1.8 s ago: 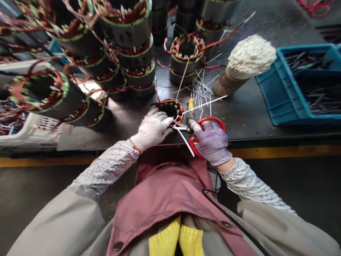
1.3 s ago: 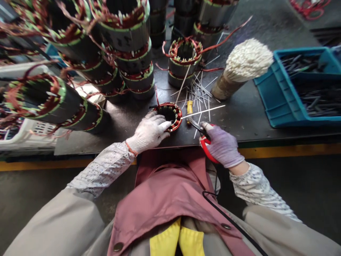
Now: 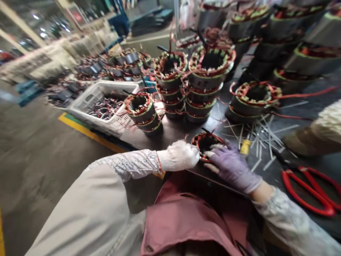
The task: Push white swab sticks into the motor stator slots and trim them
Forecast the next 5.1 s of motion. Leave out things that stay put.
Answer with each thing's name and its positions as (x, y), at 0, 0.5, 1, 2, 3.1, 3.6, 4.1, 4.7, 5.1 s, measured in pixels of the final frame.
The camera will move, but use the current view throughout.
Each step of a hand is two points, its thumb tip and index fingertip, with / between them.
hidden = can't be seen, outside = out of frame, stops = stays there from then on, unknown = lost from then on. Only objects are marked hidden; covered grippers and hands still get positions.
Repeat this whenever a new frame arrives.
copper-wound motor stator: (208, 148) (210, 146) (125, 78) (136, 90) stops
copper-wound motor stator: (256, 97) (256, 97) (256, 97) (263, 75) (215, 145) (214, 145) (226, 148) stops
thin white stick: hidden hidden hidden hidden hidden hidden hidden (302, 176) (236, 183)
left hand: (193, 153)/(193, 152) (208, 166)/(223, 143) (138, 99)/(137, 65) (281, 84)/(285, 56) (206, 154)/(216, 150) (206, 155)/(208, 154) (219, 162)/(226, 157) (220, 161)/(226, 158) (225, 165)/(231, 158)

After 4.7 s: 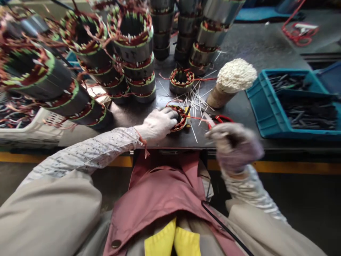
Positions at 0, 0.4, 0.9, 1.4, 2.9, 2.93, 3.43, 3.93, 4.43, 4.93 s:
thin white stick: (209, 119) (180, 142) (175, 132) (178, 128) (180, 127) (180, 127) (178, 125) (190, 124) (212, 126) (212, 126)
left hand: (170, 132)/(174, 128) (174, 133)/(177, 126) (171, 131)/(176, 116) (175, 127)/(178, 128) (173, 128)/(179, 128) (174, 127)/(179, 127) (173, 128)/(179, 127) (174, 136)/(181, 124) (168, 126)/(180, 127) (171, 129)/(176, 130)
right hand: (221, 127)/(218, 127) (187, 171)/(181, 170) (179, 145)/(176, 141) (176, 131)/(176, 133) (172, 131)/(177, 130) (172, 131)/(176, 131) (176, 131)/(179, 133) (197, 112)/(202, 124) (230, 83)/(233, 85) (211, 129)/(208, 130)

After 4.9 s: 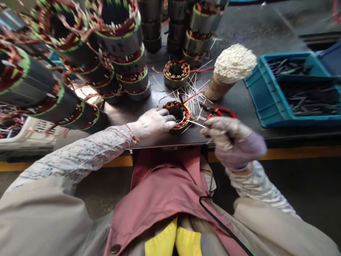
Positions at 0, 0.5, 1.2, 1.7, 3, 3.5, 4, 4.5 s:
copper-wound motor stator: (175, 116) (178, 113) (178, 112) (179, 112) (179, 110) (178, 111) (173, 111) (171, 117)
thin white stick: (204, 108) (185, 139) (181, 137) (183, 137) (180, 127) (182, 127) (178, 120) (191, 124)
left hand: (169, 126)/(174, 126) (177, 127)/(183, 114) (177, 126)/(181, 115) (176, 125)/(182, 115) (180, 123)/(183, 124) (180, 123)/(183, 125) (176, 124)/(181, 124) (164, 128)/(170, 123)
right hand: (211, 123)/(208, 125) (193, 165)/(187, 163) (192, 151)/(188, 146) (197, 155)/(193, 151) (179, 128)/(180, 131) (178, 124)/(179, 124) (189, 98)/(182, 113) (226, 74)/(232, 74)

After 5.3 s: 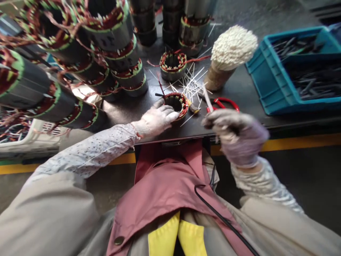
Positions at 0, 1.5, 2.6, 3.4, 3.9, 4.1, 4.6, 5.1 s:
red-handled scissors: (223, 105) (223, 105) (223, 105) (223, 105) (204, 126) (198, 133) (206, 129) (204, 122)
copper-wound motor stator: (175, 107) (172, 103) (173, 103) (169, 106) (166, 113) (166, 112) (166, 112) (160, 109)
thin white stick: (207, 98) (180, 125) (189, 112) (189, 112) (189, 112) hidden hidden hidden
left hand: (172, 122)/(179, 115) (174, 117)/(179, 118) (176, 117)/(179, 116) (169, 123)/(173, 112) (170, 129)/(169, 117) (169, 126)/(169, 119) (167, 126)/(170, 120) (163, 129)/(170, 114)
right hand: (215, 123)/(216, 124) (180, 122)/(179, 123) (207, 118)/(199, 118) (214, 100)/(207, 106) unknown

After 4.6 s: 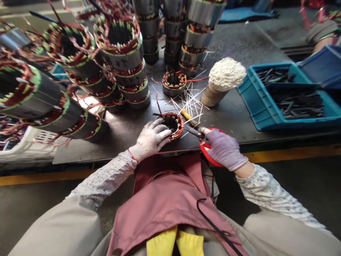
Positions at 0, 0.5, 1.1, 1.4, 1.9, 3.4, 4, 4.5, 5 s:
red-handled scissors: (206, 142) (203, 133) (192, 132) (231, 133) (231, 124) stops
copper-wound motor stator: (170, 126) (165, 124) (164, 125) (132, 124) (122, 116) stops
copper-wound motor stator: (174, 83) (174, 83) (174, 83) (174, 83) (175, 80) (174, 124) (174, 123) (178, 121) (180, 120)
left hand: (170, 139)/(172, 133) (166, 142)/(173, 128) (172, 140)/(176, 124) (139, 134)/(142, 122) (183, 90)/(187, 74) (173, 138)/(173, 132) (166, 139)/(173, 129) (175, 136)/(178, 131) (179, 134)/(183, 128)
right hand: (201, 141)/(199, 129) (196, 135)/(194, 124) (189, 131)/(189, 121) (223, 128)/(226, 119) (197, 120)/(195, 112) (224, 93)/(230, 87) (228, 76)/(231, 77) (243, 67)/(230, 74) (230, 122)/(224, 120)

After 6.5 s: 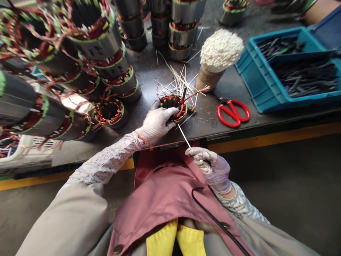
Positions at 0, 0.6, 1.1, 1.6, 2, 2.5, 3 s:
thin white stick: (184, 136) (179, 125) (178, 123) (180, 122) (179, 123) (180, 120) (182, 124)
right hand: (197, 161)/(196, 160) (180, 129)/(180, 129) (178, 123)/(178, 124) (176, 121)/(178, 126) (176, 122)/(177, 125) (176, 122)/(176, 124) (183, 127)/(185, 128)

